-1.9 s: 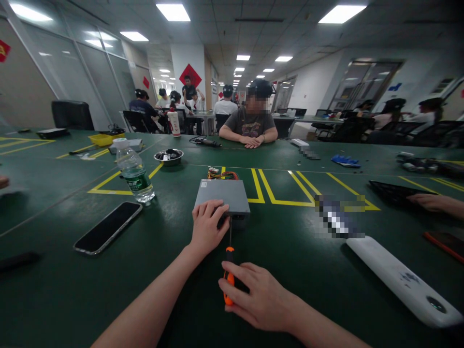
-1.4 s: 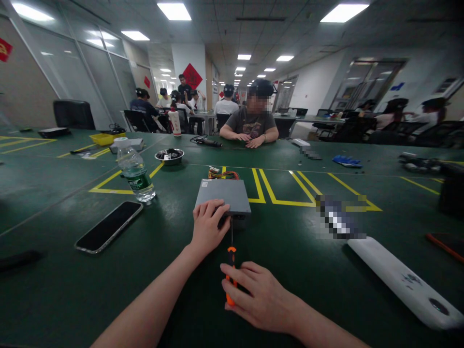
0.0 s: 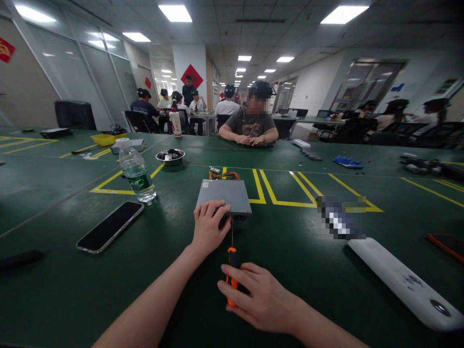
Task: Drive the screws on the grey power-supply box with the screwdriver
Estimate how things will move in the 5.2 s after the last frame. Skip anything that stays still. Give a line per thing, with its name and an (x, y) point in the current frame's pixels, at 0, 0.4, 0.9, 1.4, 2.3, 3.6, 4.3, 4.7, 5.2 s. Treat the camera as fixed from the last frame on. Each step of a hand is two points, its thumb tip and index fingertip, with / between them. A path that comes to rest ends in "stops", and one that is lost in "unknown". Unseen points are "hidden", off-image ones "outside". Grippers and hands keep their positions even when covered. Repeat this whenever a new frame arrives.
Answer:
right hand: (230, 306)/(221, 287) (230, 309)/(221, 285) (230, 310)/(221, 284) (231, 308)/(223, 286) (230, 308)/(228, 289) (230, 304)/(227, 290) (229, 309)/(228, 291) stops

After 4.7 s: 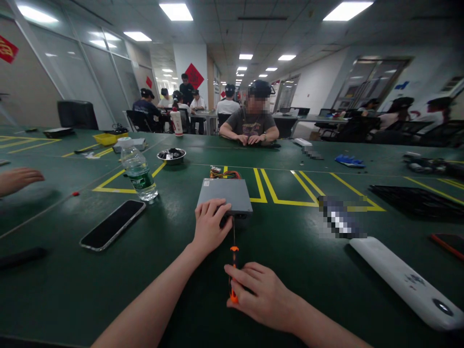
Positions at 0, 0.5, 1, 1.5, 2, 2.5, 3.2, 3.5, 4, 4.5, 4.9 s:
orange and black screwdriver: (235, 260) (235, 261) (253, 261) (254, 260) (258, 257) (267, 253) (252, 260) stops
right hand: (231, 297)/(231, 291) (230, 299)/(233, 289) (253, 301)/(254, 290) (254, 299)/(254, 288) (263, 291)/(261, 284) (275, 281)/(275, 272) (251, 303)/(244, 282) (248, 302)/(244, 284) (248, 299)/(250, 291) (247, 300)/(249, 289) (246, 300)/(244, 286)

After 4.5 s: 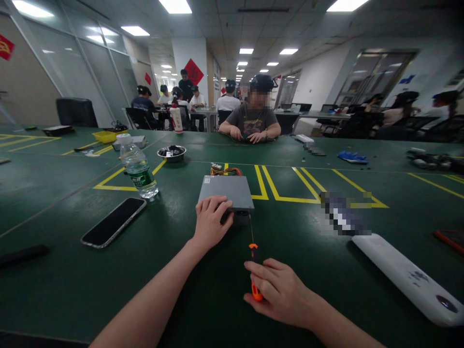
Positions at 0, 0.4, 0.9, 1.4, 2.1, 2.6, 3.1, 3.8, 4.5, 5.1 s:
right hand: (248, 296)/(251, 285) (248, 297)/(245, 282) (247, 297)/(242, 279) (247, 296)/(242, 278) (249, 297)/(249, 282) (247, 303)/(247, 278) (248, 303)/(248, 277) (251, 302)/(248, 275) (248, 299)/(241, 276) (250, 298)/(247, 278)

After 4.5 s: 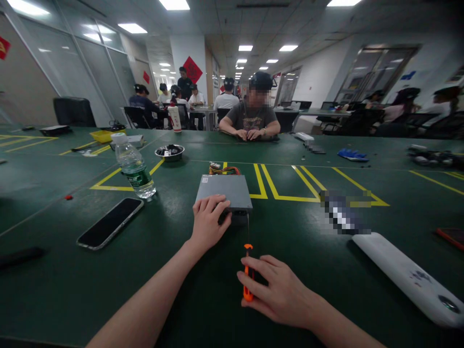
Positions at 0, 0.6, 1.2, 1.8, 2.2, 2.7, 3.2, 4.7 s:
orange and black screwdriver: (249, 257) (250, 257) (241, 259) stops
right hand: (245, 301)/(239, 277) (248, 300)/(245, 280) (244, 304)/(242, 285) (244, 300)/(242, 280) (242, 304)/(240, 278) (236, 301)/(236, 284) (237, 301)/(236, 286) (237, 298)/(236, 282)

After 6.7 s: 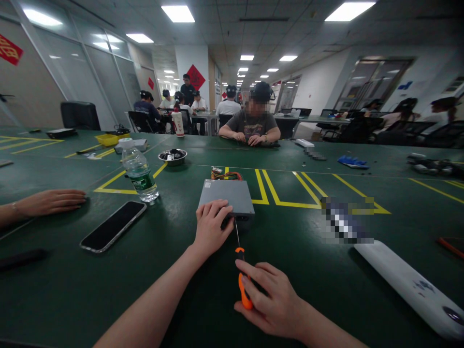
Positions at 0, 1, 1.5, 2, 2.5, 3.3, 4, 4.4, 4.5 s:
orange and black screwdriver: (241, 262) (237, 262) (236, 263) (237, 263) (236, 262) (239, 263) (262, 262) stops
right hand: (242, 304)/(239, 287) (238, 309)/(231, 287) (237, 307)/(228, 285) (238, 309)/(227, 287) (237, 307)/(229, 287) (237, 309)/(236, 287) (268, 302)/(262, 288) stops

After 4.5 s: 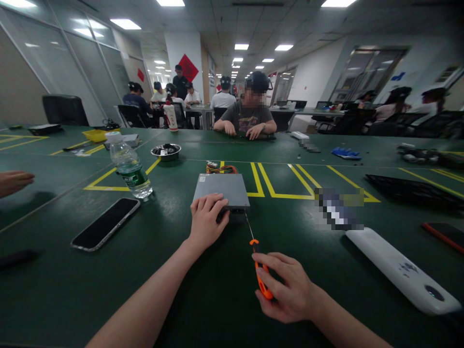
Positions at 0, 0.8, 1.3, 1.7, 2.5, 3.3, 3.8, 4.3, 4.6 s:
orange and black screwdriver: (256, 253) (254, 253) (250, 255) stops
right hand: (264, 290)/(256, 279) (257, 292)/(248, 274) (249, 299)/(238, 275) (246, 298)/(247, 280) (247, 298)/(245, 281) (243, 297)/(244, 284) (245, 297)/(246, 286) (243, 296)/(245, 282) (244, 295)/(238, 275)

